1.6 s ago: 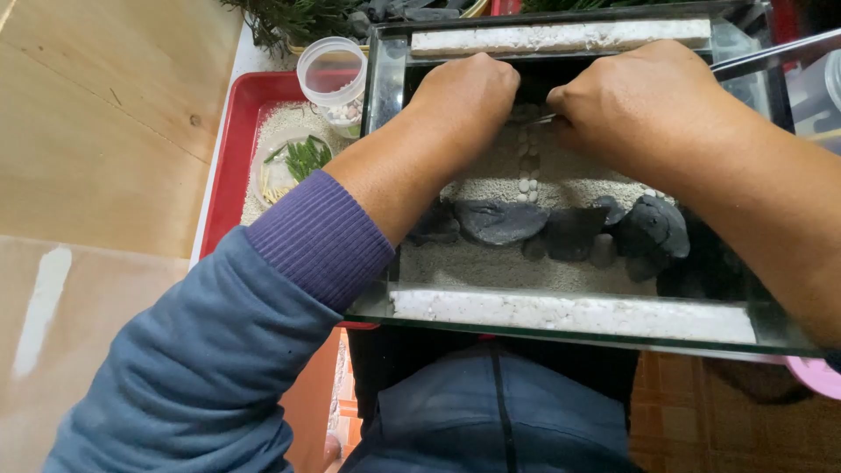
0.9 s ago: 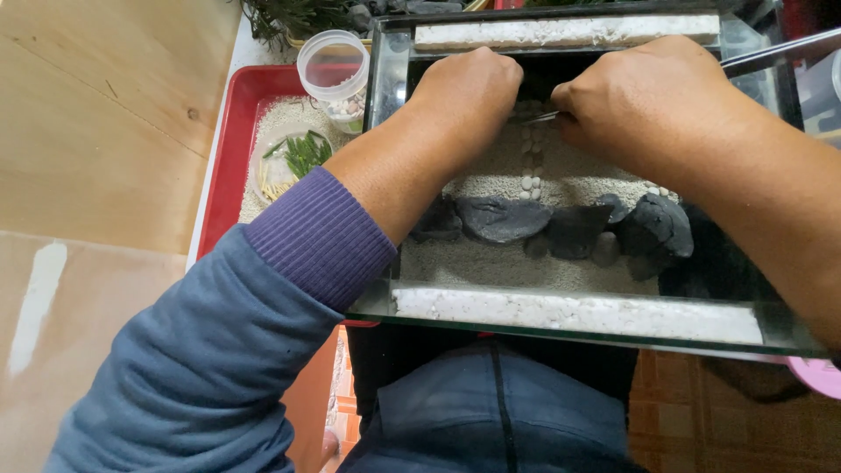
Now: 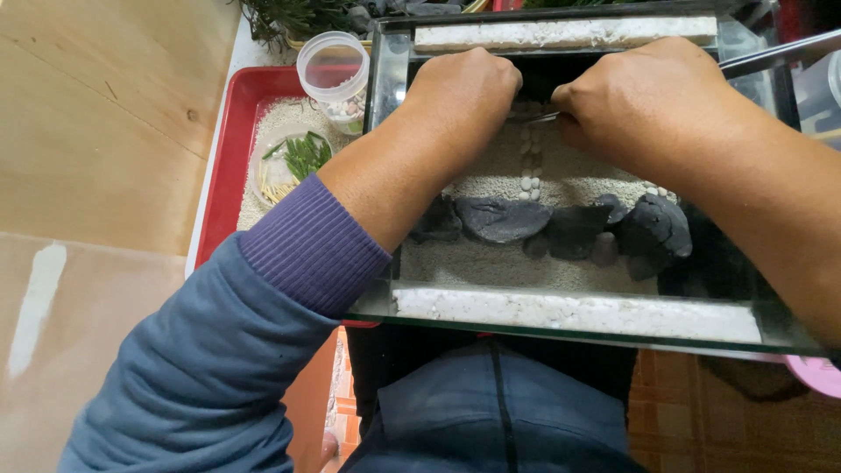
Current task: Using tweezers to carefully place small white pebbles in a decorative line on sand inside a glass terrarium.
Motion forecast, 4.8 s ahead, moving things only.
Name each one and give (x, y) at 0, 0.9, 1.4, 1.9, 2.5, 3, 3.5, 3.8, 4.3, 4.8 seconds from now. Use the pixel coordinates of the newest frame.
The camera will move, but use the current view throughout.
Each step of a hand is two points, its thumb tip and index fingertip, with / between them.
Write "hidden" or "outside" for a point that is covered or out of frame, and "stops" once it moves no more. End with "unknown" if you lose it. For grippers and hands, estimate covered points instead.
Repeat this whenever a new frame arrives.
long metal tweezers: (549, 117) (549, 116) (549, 118) (548, 117) (544, 118) (542, 117) (541, 116) (540, 118) (541, 117) (567, 99)
right hand: (576, 107)/(590, 125) (576, 105)/(597, 126) (575, 111)/(589, 128) (576, 109)/(594, 131) (574, 112)/(594, 133) (585, 112)/(590, 137) (582, 116)/(592, 139) (586, 115)/(591, 139) (583, 118)/(593, 142) (595, 101)/(615, 103)

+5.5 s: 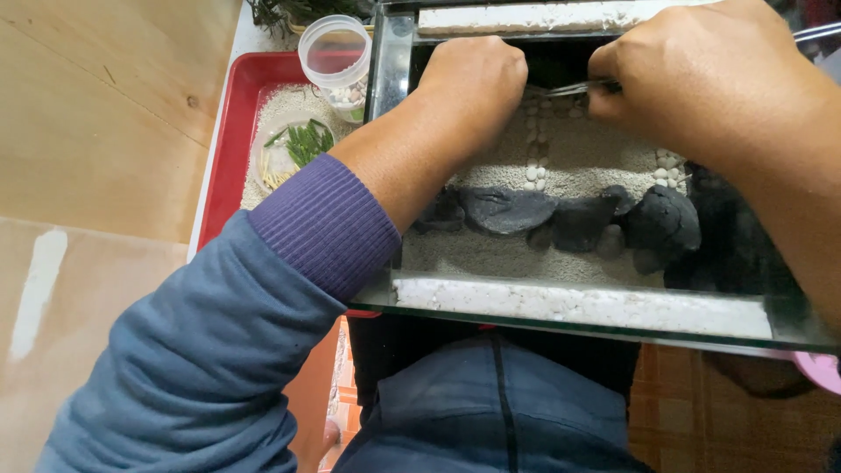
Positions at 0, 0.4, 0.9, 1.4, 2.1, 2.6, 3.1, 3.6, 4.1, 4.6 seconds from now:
long metal tweezers: (576, 88) (576, 87) (577, 86) (580, 86) (579, 92) (585, 92) (595, 92) (588, 95) (580, 95) (579, 92)
left hand: (483, 94)/(502, 88) (480, 99)/(499, 99) (484, 88)/(502, 80) (482, 93)/(499, 90) (610, 470)/(595, 458) (334, 298)/(327, 298) (267, 178)/(274, 168) (252, 176)/(268, 177) (261, 166)/(274, 175) (284, 168)/(284, 172)
right hand: (606, 86)/(623, 86) (606, 82)/(626, 86) (612, 80)/(626, 85) (610, 87)/(628, 92) (610, 84)/(639, 110) (613, 87)/(630, 98) (612, 91)/(629, 95) (614, 89)/(637, 104) stops

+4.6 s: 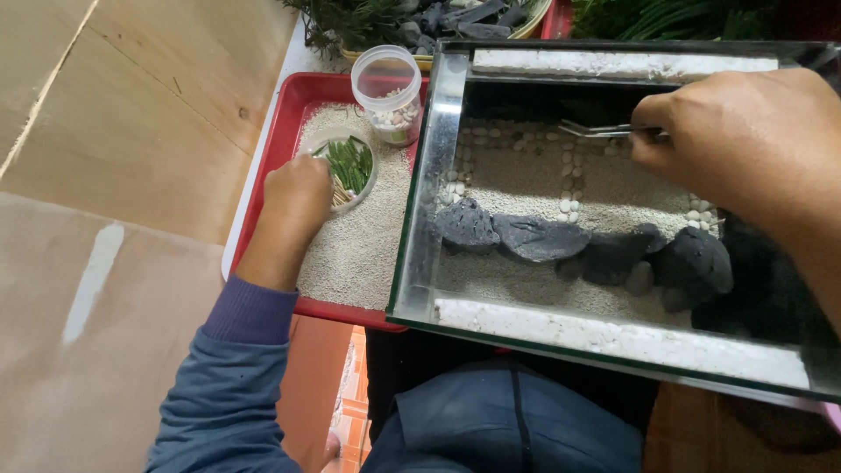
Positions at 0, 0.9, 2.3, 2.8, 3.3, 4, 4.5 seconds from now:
long metal tweezers: (616, 130) (617, 128) (621, 127) (629, 119) (651, 111) (631, 137) (618, 138)
small thin wooden stick: hidden hidden (317, 155) (296, 126) hidden hidden hidden
left hand: (321, 180)/(320, 183) (326, 183)/(328, 182) (311, 157)/(311, 155) (281, 121)/(282, 123) (514, 107)/(506, 100) (571, 177)/(577, 128) (565, 113)/(570, 114)
right hand: (644, 135)/(671, 146) (642, 131)/(671, 143) (645, 127)/(674, 142) (646, 124)/(653, 123) (682, 106)/(709, 135) (649, 141)/(671, 155) (644, 138)/(666, 148)

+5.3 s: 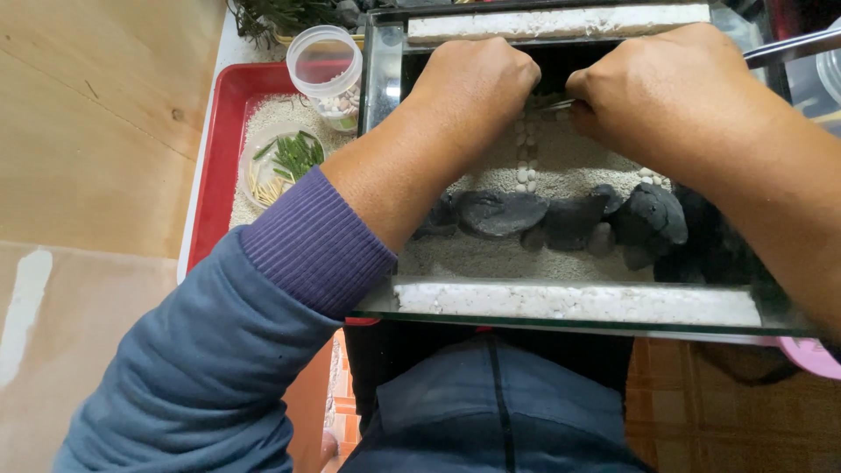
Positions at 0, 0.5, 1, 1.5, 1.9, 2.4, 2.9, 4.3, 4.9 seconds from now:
long metal tweezers: (561, 104) (561, 108) (558, 107) (555, 108) (552, 107) (550, 107) (550, 106) (576, 93) (573, 93)
right hand: (593, 95)/(610, 115) (595, 93)/(616, 119) (593, 96)/(611, 123) (596, 96)/(612, 122) (606, 98)/(612, 120) (622, 105)/(618, 113) (633, 109)/(623, 110) (605, 92)/(630, 107) (609, 88)/(632, 113)

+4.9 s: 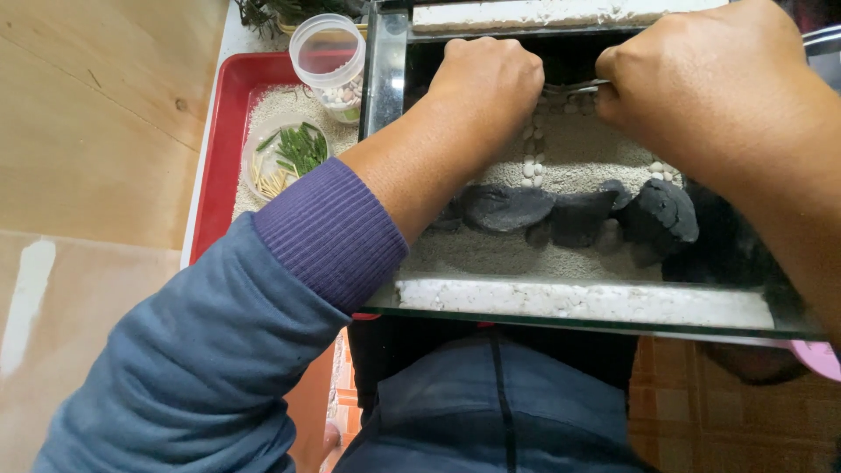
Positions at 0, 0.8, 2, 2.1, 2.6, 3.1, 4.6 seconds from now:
long metal tweezers: (586, 85) (588, 93) (593, 92) (593, 92) (593, 94) (598, 102) (590, 97)
left hand: (506, 93)/(518, 94) (505, 95)/(516, 99) (485, 88)/(506, 84) (488, 86)/(506, 87) (493, 84)/(507, 85) (244, 188)/(250, 140) (252, 134)/(250, 128)
right hand: (624, 80)/(647, 106) (622, 87)/(641, 108) stops

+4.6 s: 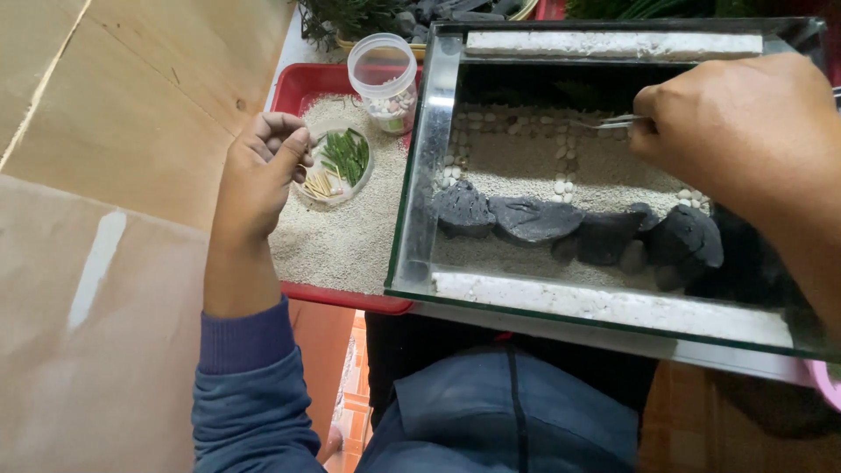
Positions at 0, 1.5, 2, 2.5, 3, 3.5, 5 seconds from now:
long metal tweezers: (620, 121) (608, 132) (607, 132) (606, 131) (604, 136) (600, 139) (595, 141)
left hand: (305, 132)/(304, 126) (544, 108)/(552, 110) (525, 117)/(546, 116) (545, 116)/(555, 122) (541, 118)/(547, 126) (534, 119)/(547, 128) (526, 134)/(544, 126)
right hand: (652, 118)/(678, 140) (636, 136)/(649, 140) (636, 127)/(643, 138) (637, 125)/(648, 144) (635, 131)/(647, 152) (636, 133)/(648, 153) (652, 141)/(651, 162)

